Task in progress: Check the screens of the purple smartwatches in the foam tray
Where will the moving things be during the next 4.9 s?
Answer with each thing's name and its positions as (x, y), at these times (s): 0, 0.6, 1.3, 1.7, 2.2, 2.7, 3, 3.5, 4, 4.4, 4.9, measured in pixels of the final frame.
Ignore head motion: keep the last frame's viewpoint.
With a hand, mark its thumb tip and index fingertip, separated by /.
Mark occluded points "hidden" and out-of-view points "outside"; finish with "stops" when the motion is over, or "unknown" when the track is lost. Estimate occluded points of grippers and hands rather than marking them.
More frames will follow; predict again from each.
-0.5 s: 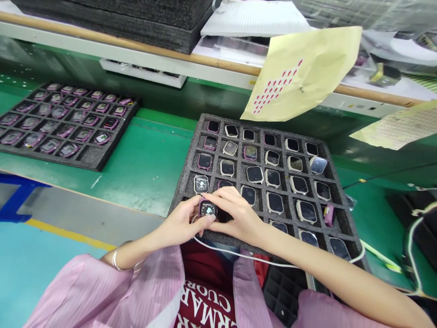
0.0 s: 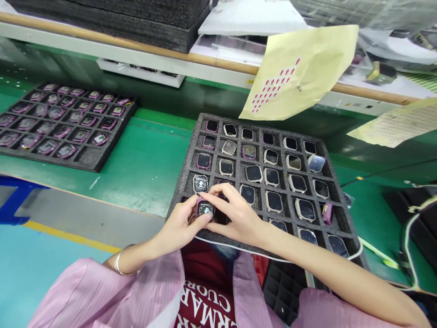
purple smartwatch: (206, 210) (204, 210) (203, 210) (203, 206) (196, 212) stops
black charging dock with white cable: hidden hidden hidden (192, 203) (186, 219) (206, 211) (202, 205) hidden hidden hidden hidden
left hand: (211, 212)/(212, 202) (213, 215)/(213, 203) (208, 213)/(209, 204) (210, 217)/(203, 198) (194, 227)/(194, 217) (215, 225)/(213, 213) (216, 225)/(211, 206) (235, 224)/(231, 208) (232, 222)/(226, 218) stops
right hand: (204, 219)/(198, 196) (204, 219)/(199, 194) (205, 230)/(195, 196) (203, 213)/(200, 190) (207, 221)/(207, 198) (218, 226)/(216, 214) (224, 226)/(219, 208) (228, 219)/(217, 202) (224, 225)/(218, 208) (225, 230)/(219, 209) (223, 236)/(220, 209)

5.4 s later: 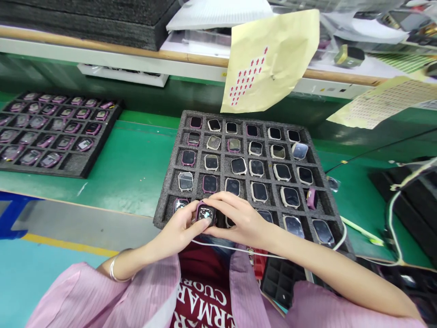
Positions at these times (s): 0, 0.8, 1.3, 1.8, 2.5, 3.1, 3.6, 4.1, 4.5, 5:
purple smartwatch: (206, 215) (211, 207) (206, 214) stops
silver smartwatch: hidden hidden (233, 215) (244, 211) (238, 222) (239, 228) (255, 222) (247, 215) stops
silver smartwatch: hidden hidden hidden (264, 221) (264, 221) (264, 221) (264, 221) (265, 225) (279, 231) (250, 228)
black charging dock with white cable: hidden (174, 202) (215, 235) (286, 295) hidden hidden (232, 225) (243, 220) (254, 226) hidden
left hand: (212, 217)/(210, 215) (187, 209)/(183, 199) unknown
right hand: (205, 228)/(202, 205) (208, 217)/(206, 198) (235, 224)/(234, 211) (247, 222)/(245, 203) (237, 234)/(233, 212) (235, 243)/(237, 217) (245, 233)/(248, 210) (269, 237)/(263, 218) (275, 243)/(273, 219) (252, 236)/(251, 217)

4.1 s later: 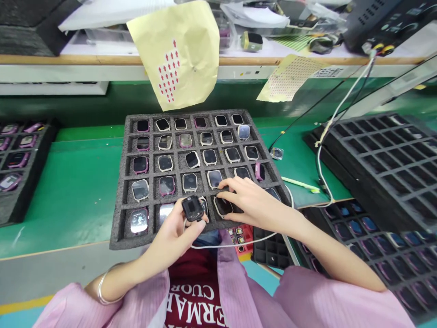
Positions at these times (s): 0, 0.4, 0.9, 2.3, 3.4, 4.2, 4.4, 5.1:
silver smartwatch: (223, 205) (227, 207) (205, 213) (207, 232) (205, 218) stops
black charging dock with white cable: (193, 209) (207, 210) hidden hidden hidden hidden hidden hidden
left hand: (205, 218)/(202, 210) (220, 233)/(216, 209) (211, 213)/(212, 209) (210, 238)/(214, 232) (213, 219)/(213, 213) (214, 225)/(214, 216) (214, 222)/(214, 214) (214, 219)/(212, 216)
right hand: (226, 214)/(219, 199) (224, 219)/(218, 198) (205, 220)/(201, 203) (217, 241)/(204, 218) (206, 230)/(202, 206) (211, 226)/(206, 207) stops

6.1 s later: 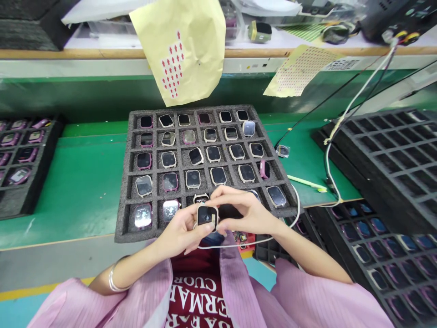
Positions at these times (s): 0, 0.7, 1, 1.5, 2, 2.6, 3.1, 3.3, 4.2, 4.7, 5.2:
silver smartwatch: (208, 217) (231, 200) (225, 202) stops
silver smartwatch: (254, 199) (254, 199) (257, 203) (256, 211) (236, 210) (234, 212) (232, 213) (232, 214) (251, 211) (255, 206) (255, 206)
silver smartwatch: (277, 196) (277, 196) (277, 196) (277, 196) (277, 196) (277, 196) (277, 196) (277, 196) (279, 198) (281, 199) (265, 220)
black charging dock with white cable: hidden (203, 210) (219, 209) (228, 208) hidden hidden hidden hidden (228, 215) (239, 214) (241, 216)
left hand: (214, 224)/(215, 216) (223, 231)/(216, 212) (242, 228)/(238, 213) (254, 237)/(247, 207) (246, 212)/(240, 209) (247, 213)/(238, 212) (245, 213)/(238, 213) (244, 213)/(239, 213) (250, 229)/(243, 213) (264, 225)/(258, 216) (274, 238)/(253, 215)
right hand: (216, 232)/(206, 207) (232, 212)/(228, 193) (258, 213)/(249, 197) (258, 221)/(249, 198) (237, 219)/(231, 201) (236, 222)/(232, 201) (236, 226)/(232, 202) (236, 225)/(232, 202) (255, 220)/(253, 195) (286, 210)/(276, 193) (276, 233)/(272, 208)

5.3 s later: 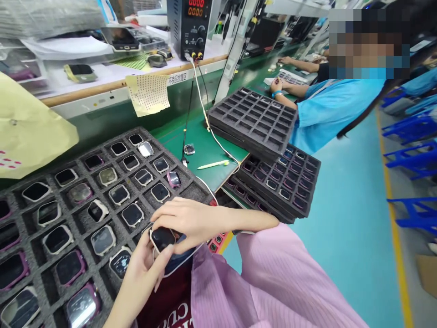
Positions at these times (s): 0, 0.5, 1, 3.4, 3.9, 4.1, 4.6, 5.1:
purple smartwatch: (83, 306) (83, 306) (83, 306) (83, 306) (83, 306) (83, 306) (83, 306) (54, 267)
silver smartwatch: (163, 240) (158, 233) (158, 234) (173, 179) stops
gray foam tray of smartwatches: (102, 223) (102, 223) (102, 223) (105, 211) (96, 195) (97, 196) (96, 190) (96, 190)
left hand: (173, 241)/(166, 228) (162, 233)/(163, 223) (161, 233)/(164, 223) unknown
right hand: (169, 246)/(156, 231) (159, 248)/(149, 229) (159, 248)/(150, 229) (203, 187)/(198, 178) (184, 185)/(187, 170) (184, 182)/(185, 171) (42, 262)/(39, 263) (49, 281)/(48, 272)

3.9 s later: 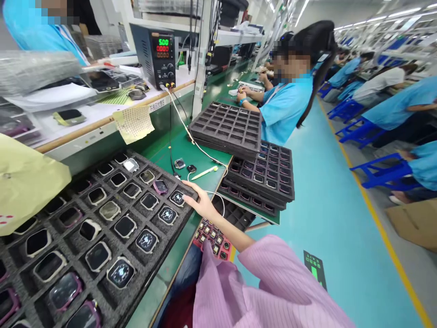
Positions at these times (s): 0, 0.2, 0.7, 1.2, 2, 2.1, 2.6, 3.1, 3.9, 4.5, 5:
purple smartwatch: hidden hidden outside outside (6, 323) (16, 320) outside outside outside (15, 324) (26, 319)
purple smartwatch: (65, 290) (65, 290) (65, 290) (72, 313) (41, 285) (43, 294) (20, 305) outside outside (20, 289) (51, 273)
right hand: (183, 198)/(182, 183) (183, 195)/(181, 184) (53, 316)/(48, 320) outside (9, 285)/(51, 279) (8, 298)/(53, 284) (11, 323)/(20, 299) outside/(6, 318) outside (11, 306)/outside (43, 272)/(29, 268)

